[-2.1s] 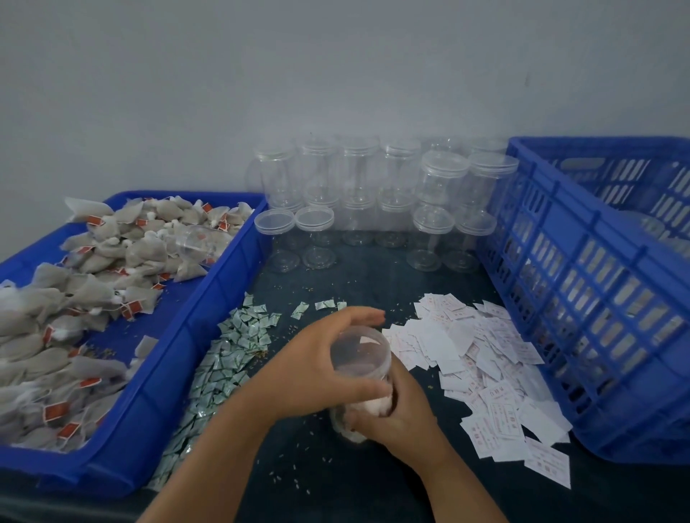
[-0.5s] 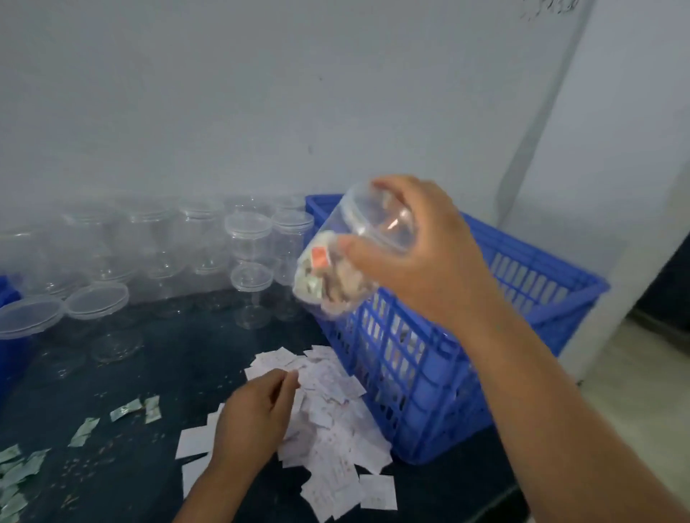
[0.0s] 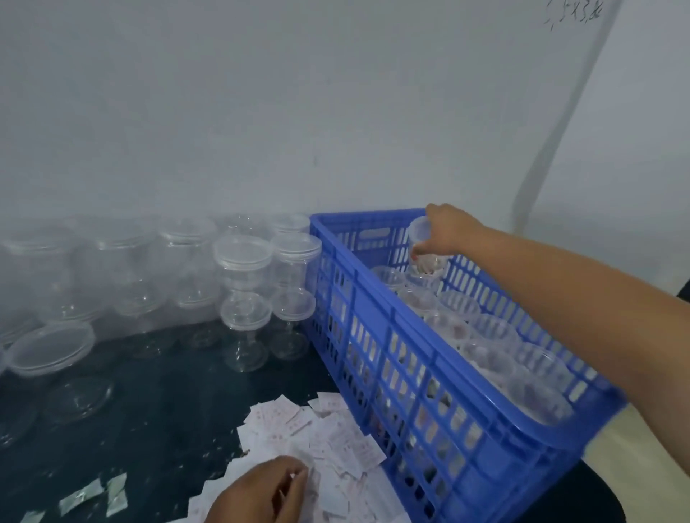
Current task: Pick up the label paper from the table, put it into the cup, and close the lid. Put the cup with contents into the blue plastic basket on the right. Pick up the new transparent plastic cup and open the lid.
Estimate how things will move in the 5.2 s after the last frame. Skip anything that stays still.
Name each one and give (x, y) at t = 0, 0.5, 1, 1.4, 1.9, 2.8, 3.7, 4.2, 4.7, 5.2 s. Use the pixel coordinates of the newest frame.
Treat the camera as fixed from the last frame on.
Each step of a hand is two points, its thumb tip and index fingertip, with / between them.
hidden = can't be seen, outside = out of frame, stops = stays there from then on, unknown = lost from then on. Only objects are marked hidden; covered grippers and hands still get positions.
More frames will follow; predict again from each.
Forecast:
clear plastic cup: (65, 377) (65, 377) (65, 377) (65, 377) (65, 377) (65, 377) outside outside outside outside
clear round lid: (51, 347) (51, 347) (51, 347) (51, 347) (51, 347) (51, 347) outside outside outside outside
left hand: (292, 461)/(304, 456) (315, 501)/(320, 501) (311, 473)/(316, 476) (261, 488)/(260, 502) outside outside outside outside outside outside
right hand: (410, 252)/(431, 219) (407, 242)/(428, 207) (352, 264)/(364, 257) outside outside/(195, 507) (42, 415)/(113, 364) outside outside outside outside

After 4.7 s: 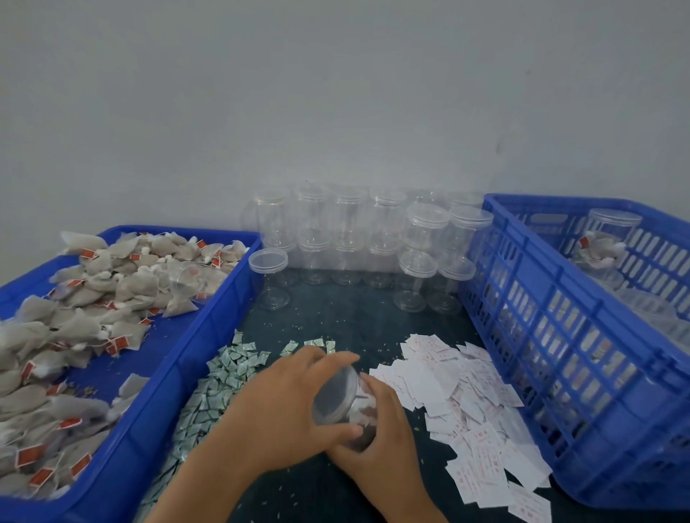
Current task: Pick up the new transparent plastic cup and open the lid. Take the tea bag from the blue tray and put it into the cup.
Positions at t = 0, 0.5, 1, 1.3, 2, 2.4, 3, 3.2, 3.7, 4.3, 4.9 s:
clear plastic cup: (353, 410) (344, 405) (323, 415) (326, 402) (366, 384) (357, 396) (344, 403) (344, 403) (348, 400) (334, 405) (340, 409)
clear round lid: (335, 395) (314, 380) (294, 397) (296, 387) (260, 395) (300, 419) (292, 426) stops
bunch of tea bags: hidden hidden hidden hidden hidden hidden hidden hidden (134, 376) (225, 307) (336, 402)
left hand: (364, 433)/(356, 346) (344, 369)/(311, 359) (332, 389)/(312, 364) (328, 409)/(315, 365) (264, 355)/(276, 375) (292, 395)/(291, 382) (114, 354)/(147, 327) (127, 421)/(151, 387) (142, 339)/(129, 364) (215, 264)/(220, 299) (355, 362)/(328, 365)
right hand: (328, 442)/(358, 379) (323, 426)/(360, 373) (315, 437)/(343, 383) (312, 432)/(349, 377) (341, 413)/(390, 370) (321, 435)/(363, 379) (313, 450)/(351, 382) (313, 448)/(352, 381) (317, 444)/(355, 384) (309, 454)/(340, 389) (312, 447)/(346, 385)

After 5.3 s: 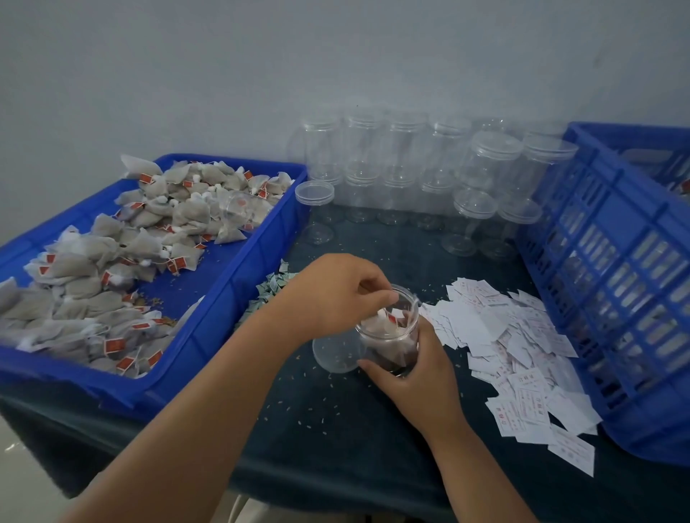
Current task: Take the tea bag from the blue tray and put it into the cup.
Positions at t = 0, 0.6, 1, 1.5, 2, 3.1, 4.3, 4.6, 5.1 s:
bunch of tea bags: (387, 333) (388, 339) (385, 338) (386, 337) (386, 354) (383, 350) hidden hidden hidden
bunch of tea bags: hidden hidden (207, 284) (238, 222) (389, 328) (393, 324) hidden hidden hidden
bunch of tea bags: hidden hidden hidden hidden hidden (221, 259) (391, 328) (391, 328) hidden
left hand: (395, 292)/(394, 294) (192, 310)/(216, 279) (215, 277)/(199, 297) (244, 213)/(251, 209) (397, 308)/(395, 292) (212, 260)/(213, 271) (298, 289)/(291, 279) (280, 299)/(277, 305) (382, 304)/(387, 264)

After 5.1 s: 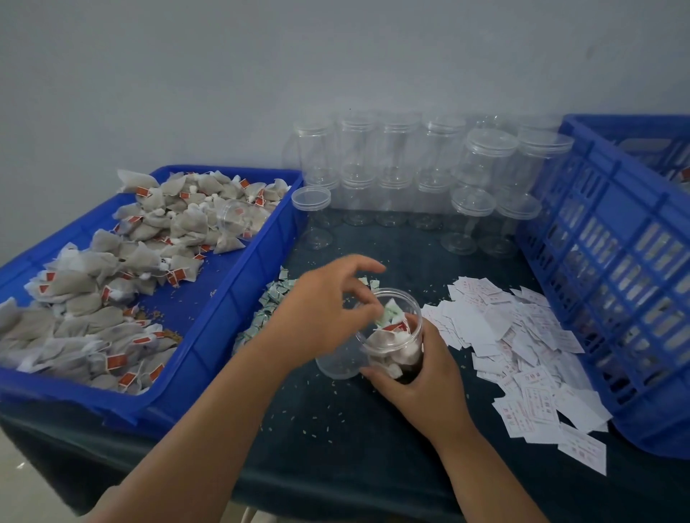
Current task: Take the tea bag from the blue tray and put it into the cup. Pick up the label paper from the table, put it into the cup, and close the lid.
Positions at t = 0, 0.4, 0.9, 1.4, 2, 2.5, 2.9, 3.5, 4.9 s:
clear plastic cup: (390, 336) (430, 322) (472, 312) (421, 323) (415, 328) (403, 330) (404, 331) (398, 343) (398, 376)
clear round lid: (340, 359) (340, 359) (340, 359) (340, 359) (340, 359) (347, 349) (337, 319) (395, 315) (407, 329)
white label paper: hidden hidden (409, 324) (382, 280) hidden hidden hidden hidden hidden
left hand: (383, 309)/(385, 269) (370, 280)/(376, 277) (417, 325)/(410, 321) (385, 254)/(385, 275) (406, 249)/(398, 268) (360, 364)/(333, 314) (338, 301)/(339, 298) (431, 337)/(421, 285) (445, 343)/(434, 347)
right hand: (364, 370)/(396, 321) (399, 343)/(446, 311) (435, 324)/(488, 312) (392, 349)/(430, 311) (386, 355)/(425, 310) (379, 364)/(413, 312) (384, 364)/(412, 318) (371, 368)/(400, 319) (377, 381)/(388, 342)

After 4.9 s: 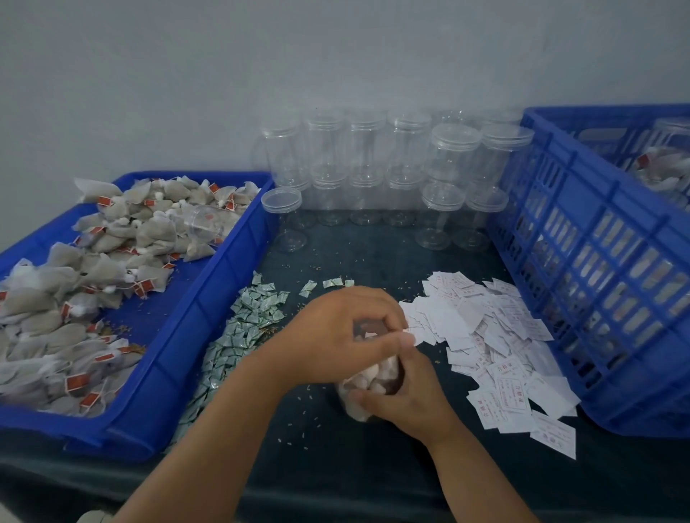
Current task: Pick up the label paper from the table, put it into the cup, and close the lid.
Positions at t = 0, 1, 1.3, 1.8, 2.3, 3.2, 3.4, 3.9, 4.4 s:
clear plastic cup: (370, 375) (380, 375) (367, 367) (365, 362) (364, 369) (535, 280) outside outside outside
clear round lid: (370, 329) (368, 321) (367, 319) (359, 317) (361, 330) (586, 254) outside outside outside
left hand: (410, 340)/(400, 344) (415, 319)/(383, 317) (398, 325)/(399, 300) (400, 327)/(379, 281) (389, 349)/(373, 275) (478, 224)/(511, 227) (584, 208)/(610, 200) (625, 250)/(640, 203) (616, 254)/(636, 212)
right hand: (348, 382)/(358, 342) (350, 381)/(361, 367) (348, 379)/(360, 342) (346, 376)/(362, 340) (349, 385)/(357, 338) (520, 310)/(582, 194) outside outside (689, 170)/outside

